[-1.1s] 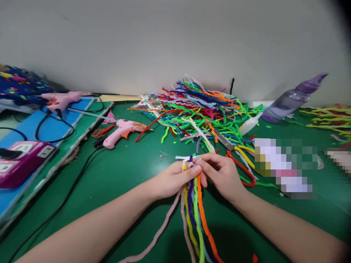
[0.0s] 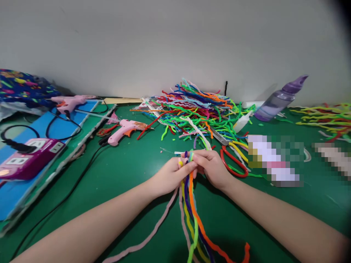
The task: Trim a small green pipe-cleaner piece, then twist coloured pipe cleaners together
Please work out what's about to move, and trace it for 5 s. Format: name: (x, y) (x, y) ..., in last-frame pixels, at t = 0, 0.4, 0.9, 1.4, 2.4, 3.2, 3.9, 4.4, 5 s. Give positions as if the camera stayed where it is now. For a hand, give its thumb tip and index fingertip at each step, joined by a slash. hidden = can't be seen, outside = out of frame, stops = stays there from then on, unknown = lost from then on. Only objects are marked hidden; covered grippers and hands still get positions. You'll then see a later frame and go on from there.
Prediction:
left hand: (199, 163)/(193, 179) (195, 159)/(192, 178) (193, 145)/(195, 171) (190, 149)/(196, 178) (185, 155)/(195, 185) (197, 164)/(193, 181) (185, 150)/(190, 155) (187, 152)/(189, 155) (188, 153)/(189, 157)
right hand: (191, 155)/(183, 160) (191, 156)/(183, 161) (192, 152)/(189, 158) (189, 159)/(188, 158) (185, 167)/(183, 164) (191, 155)/(185, 156) (184, 169)/(188, 168) (180, 169)/(181, 155) (179, 176)/(186, 172)

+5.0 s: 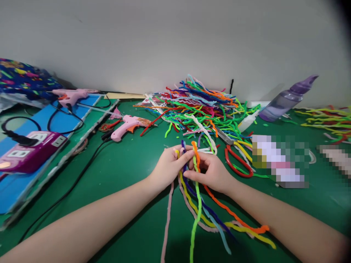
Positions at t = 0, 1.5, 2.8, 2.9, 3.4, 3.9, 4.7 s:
left hand: (195, 151)/(195, 156) (193, 147)/(189, 160) (183, 141)/(193, 148) (182, 141)/(195, 144) (190, 147)/(202, 147) (198, 153)/(200, 150) (192, 151)/(193, 148)
right hand: (186, 175)/(192, 171) (189, 163)/(186, 155) (190, 161)/(186, 160) (189, 162)/(186, 162) (186, 169)/(190, 169) (192, 158)/(197, 160) (196, 152)/(195, 153)

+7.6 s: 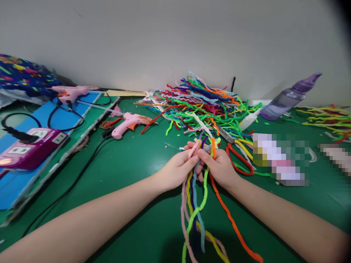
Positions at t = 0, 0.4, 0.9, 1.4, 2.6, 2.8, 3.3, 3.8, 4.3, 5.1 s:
bunch of multicoloured pipe cleaners: (196, 190) (192, 191) (187, 189) (188, 192) (188, 192) (188, 192) (191, 193) (195, 193) (194, 193) (191, 191)
left hand: (204, 155)/(200, 169) (201, 151)/(197, 166) (202, 155)/(200, 170) (204, 158)/(203, 174) (198, 151)/(202, 177) (200, 153)/(202, 180) (203, 158)/(204, 180) (205, 161)/(209, 173) (203, 164)/(200, 176) (202, 157)/(195, 169)
right hand: (199, 151)/(196, 165) (200, 149)/(197, 168) (202, 148)/(193, 144) (200, 150)/(194, 165) (198, 153)/(197, 174) (198, 151)/(196, 169) (197, 152)/(187, 152) (201, 152)/(192, 152) (200, 152)/(186, 152) (205, 148)/(186, 149)

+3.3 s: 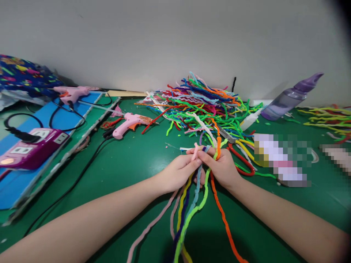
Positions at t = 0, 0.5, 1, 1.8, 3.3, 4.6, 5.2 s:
bunch of multicoloured pipe cleaners: (192, 194) (195, 193) (195, 193) (191, 192) (190, 190) (180, 201) (186, 194)
left hand: (204, 159)/(204, 181) (206, 161)/(210, 173) (204, 164)/(201, 176) (202, 158)/(196, 170) (201, 152)/(204, 170) (213, 174)/(208, 185) (203, 155)/(199, 167)
right hand: (198, 152)/(188, 152) (202, 152)/(193, 152) (201, 152)/(187, 153) (205, 148)/(186, 149) (201, 150)/(202, 169) (200, 161)/(183, 164) (201, 151)/(208, 167)

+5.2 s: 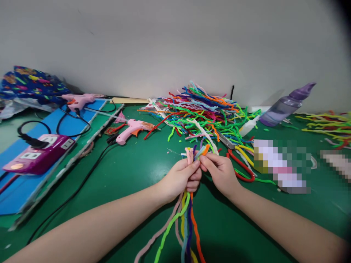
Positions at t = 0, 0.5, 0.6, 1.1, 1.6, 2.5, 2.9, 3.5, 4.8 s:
bunch of multicoloured pipe cleaners: (187, 199) (184, 200) (184, 199) (186, 195) (186, 197) (187, 198) (186, 180) (185, 191) (187, 194)
green pipe cleaner: hidden hidden hidden hidden (210, 76) (228, 73) (198, 171) (176, 208) (177, 206)
left hand: (203, 162)/(200, 172) (202, 158)/(194, 169) (199, 156)/(197, 165) (200, 157)/(201, 164) (201, 158)/(202, 166) (199, 158)/(201, 165) (180, 142)/(181, 146) (187, 148)/(187, 153) (197, 153)/(195, 162)
right hand: (201, 157)/(208, 173) (201, 156)/(197, 157) (206, 148)/(201, 142) (204, 118)/(203, 117) (206, 99)/(205, 101) (215, 100)/(217, 105) (197, 170)/(199, 176) (205, 173)/(206, 177) (198, 152)/(196, 149)

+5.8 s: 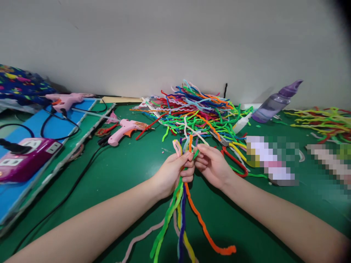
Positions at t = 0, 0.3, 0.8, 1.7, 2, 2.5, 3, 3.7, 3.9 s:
bunch of multicoloured pipe cleaners: (181, 192) (181, 192) (181, 194) (182, 190) (182, 189) (183, 187) (185, 190) (186, 187) (185, 187)
green pipe cleaner: (173, 201) (176, 186) (177, 189) (217, 176) (211, 193) (210, 188) (208, 189) (204, 184) (205, 191)
left hand: (192, 153)/(190, 161) (191, 154)/(189, 164) (197, 158)/(193, 169) (186, 149)/(187, 156) (189, 149)/(190, 156) (184, 147)/(186, 151) (189, 149)/(193, 154) (178, 144)/(179, 147) (178, 145)/(178, 148)
right hand: (198, 146)/(203, 154) (203, 140)/(205, 148) (202, 141)/(203, 144) (198, 143)/(196, 146) (189, 157)/(193, 161) (191, 156)/(195, 159) (188, 160)/(187, 158) (185, 164)/(190, 170) (181, 169)/(187, 175)

